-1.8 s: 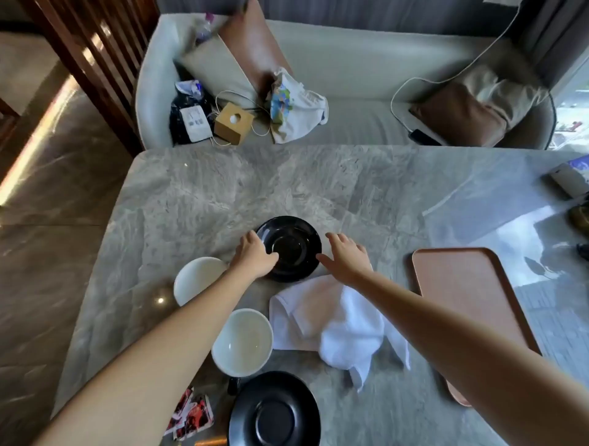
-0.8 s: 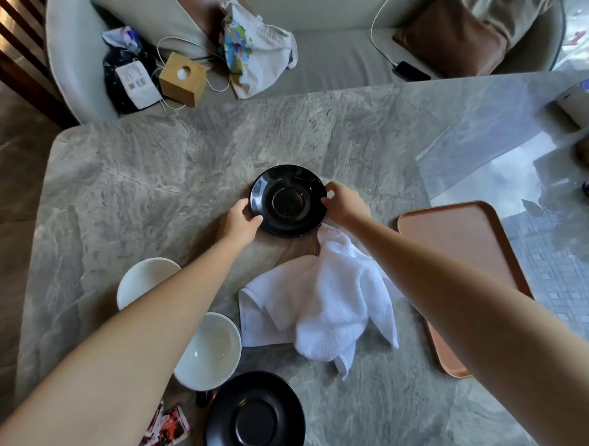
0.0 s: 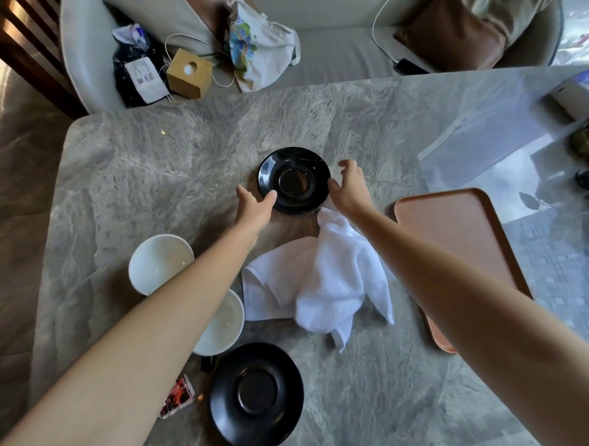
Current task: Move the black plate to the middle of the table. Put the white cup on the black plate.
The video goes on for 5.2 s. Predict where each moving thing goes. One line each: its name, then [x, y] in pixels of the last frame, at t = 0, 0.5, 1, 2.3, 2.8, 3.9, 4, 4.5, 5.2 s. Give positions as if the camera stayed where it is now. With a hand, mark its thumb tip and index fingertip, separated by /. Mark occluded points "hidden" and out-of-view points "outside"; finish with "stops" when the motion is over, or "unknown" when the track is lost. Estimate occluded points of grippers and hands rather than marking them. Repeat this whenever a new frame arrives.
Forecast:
matte black saucer: [256, 394] [256, 394] [260, 387] [326, 392] [327, 397] stops
black cup with white inside: [221, 323] [221, 323] [221, 323] [221, 323] [221, 323] [214, 318] [213, 318] [218, 307] [295, 190]
left hand: [273, 192]/[235, 186] [274, 337]/[283, 337] [231, 413]/[225, 381] [289, 406]/[284, 389] [289, 404]/[278, 391] [212, 364]/[215, 364] [213, 362]/[215, 367] [201, 350]/[205, 347] [262, 209]/[260, 207]
right hand: [332, 180]/[340, 167] [309, 319]/[293, 312] [295, 393]/[290, 356] [368, 383]/[346, 343] [361, 383]/[344, 341] [238, 303]/[216, 275] [244, 302]/[219, 276] [248, 300]/[232, 273] [316, 204]/[313, 181]

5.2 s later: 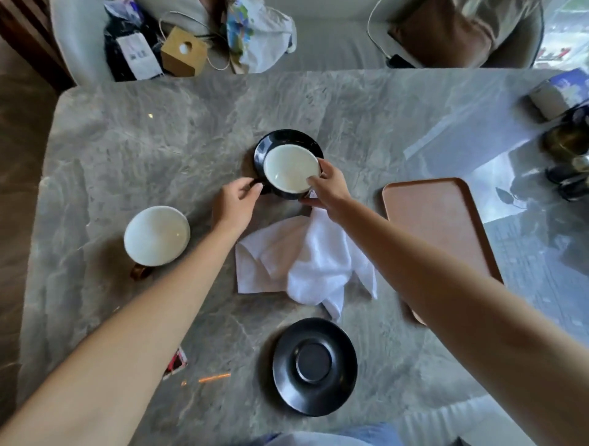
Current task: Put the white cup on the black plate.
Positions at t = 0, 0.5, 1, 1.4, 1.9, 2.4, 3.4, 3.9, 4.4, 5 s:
black cup with white inside: [291, 169] [295, 154] [292, 149] stops
brown cup with white inside: [156, 236] [156, 236] [156, 236] [156, 236] [156, 236] [156, 236] [164, 234] [182, 247] [267, 315] [318, 367]
left hand: [258, 185]/[256, 184] [262, 165]/[262, 161] [259, 156]/[257, 151] [258, 160]/[253, 163] [260, 166]/[258, 169] [262, 167]/[259, 172] [146, 269]/[141, 262] [156, 280]/[158, 278] [227, 342]/[227, 347] [281, 379]/[279, 377]
right hand: [310, 183]/[308, 162] [312, 169]/[314, 150] [304, 158]/[312, 144] [310, 154]/[312, 147] [314, 154]/[309, 143] [320, 161]/[328, 162] [187, 240]/[183, 216] [205, 261]/[192, 227] [293, 315]/[280, 294] [345, 378]/[326, 341]

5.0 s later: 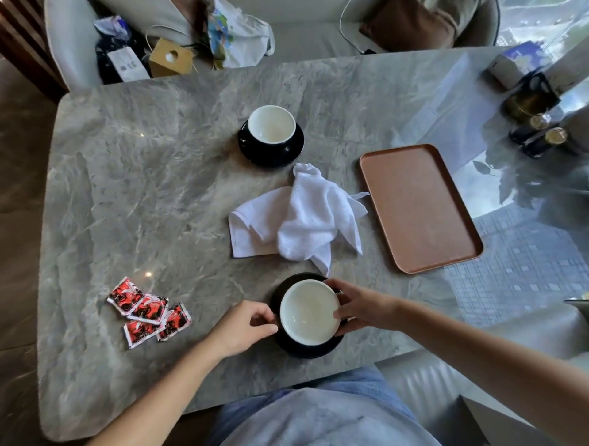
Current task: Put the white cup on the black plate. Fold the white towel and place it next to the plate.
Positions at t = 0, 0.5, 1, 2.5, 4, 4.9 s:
white towel: [310, 214] [310, 214] [310, 214] [316, 207] [150, 201] [200, 238]
left hand: [277, 323]/[275, 322] [277, 326]/[277, 322] [277, 325]/[280, 324] [288, 248]/[293, 234] [56, 193]/[65, 185] [111, 256]/[128, 260]
right hand: [334, 317]/[316, 290] [334, 315]/[322, 292] [336, 308]/[332, 294] [311, 239]/[310, 242] [187, 96]/[194, 114] [269, 203]/[268, 212]

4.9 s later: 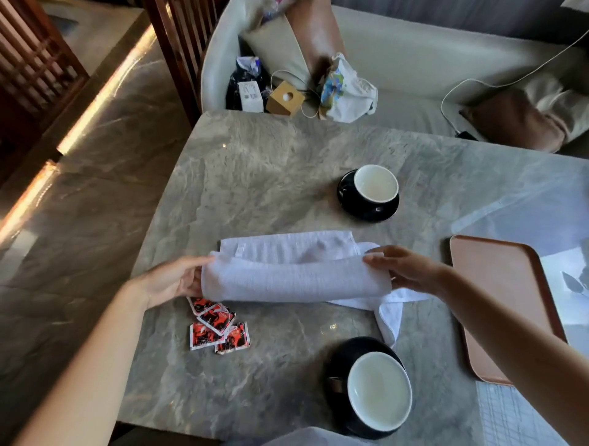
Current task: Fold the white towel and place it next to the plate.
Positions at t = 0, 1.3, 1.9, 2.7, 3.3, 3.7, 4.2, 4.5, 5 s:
white towel: [294, 271] [290, 263] [292, 259] [308, 259] [312, 232] [302, 227] [283, 187] [265, 134] [271, 267]
left hand: [213, 261]/[225, 269] [283, 279]/[273, 245] [249, 246]/[246, 229] [258, 235]/[256, 226] [293, 214]/[300, 192] [264, 210]/[269, 190] [236, 148]/[240, 161] [218, 90]/[233, 98] [232, 257]/[233, 260]
right hand: [364, 259]/[358, 267] [316, 269]/[316, 242] [299, 276]/[291, 266] [236, 302]/[258, 280] [291, 251]/[314, 221] [328, 196]/[320, 200] [312, 146]/[317, 167] [308, 96]/[297, 99] [300, 247]/[296, 254]

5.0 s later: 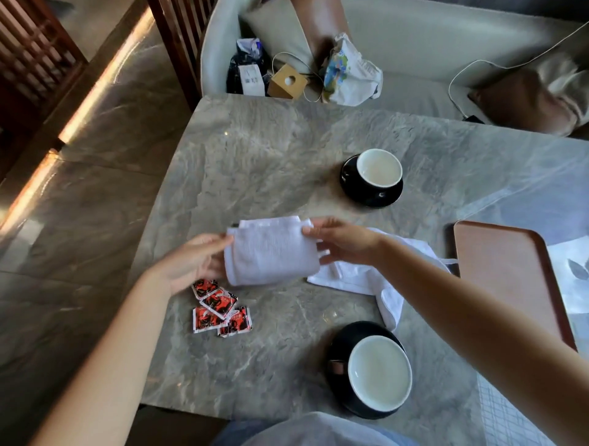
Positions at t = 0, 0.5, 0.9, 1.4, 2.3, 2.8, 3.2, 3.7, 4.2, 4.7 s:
white towel: [271, 251] [277, 258] [276, 257] [272, 257] [276, 255] [273, 252] [274, 250] [279, 266] [285, 275] [286, 270]
left hand: [233, 241]/[233, 244] [247, 230]/[253, 234] [243, 229]/[245, 238] [259, 246]/[250, 222] [269, 261]/[266, 232] [276, 298]/[276, 262] [258, 281]/[274, 259] [253, 294]/[265, 278] [259, 300]/[267, 289] [257, 264]/[252, 271]
right hand: [300, 231]/[297, 238] [303, 229]/[300, 234] [301, 225]/[299, 226] [279, 246]/[278, 225] [287, 267]/[283, 241] [310, 288]/[298, 277] [304, 264]/[294, 261] [311, 275]/[304, 271] [318, 286]/[315, 284] [316, 258]/[318, 258]

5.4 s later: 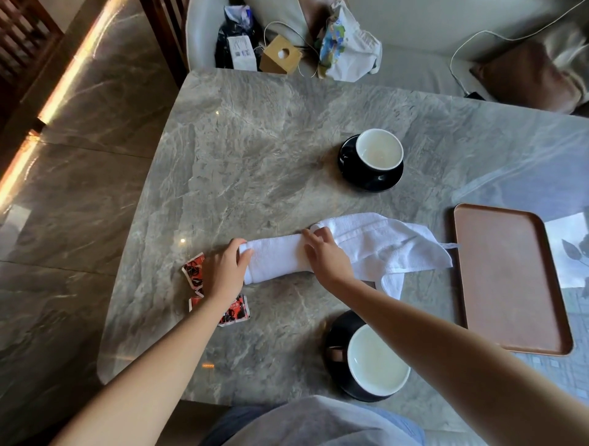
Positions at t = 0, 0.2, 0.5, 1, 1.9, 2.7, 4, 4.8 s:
white towel: [278, 257] [278, 257] [280, 256] [274, 259] [285, 238] [408, 216] [420, 163] [427, 170]
left hand: [249, 247]/[245, 242] [250, 248]/[244, 242] [248, 249]/[233, 244] [258, 255]/[242, 254] [274, 228]/[273, 227] [422, 188]/[409, 187] [426, 220]/[416, 190] [423, 235]/[421, 215]
right hand: [310, 246]/[302, 230] [308, 246]/[300, 230] [312, 241]/[313, 219] [297, 261]/[283, 242] [299, 261]/[308, 220] [429, 207]/[413, 213] [414, 173]/[411, 154] [430, 198]/[426, 196]

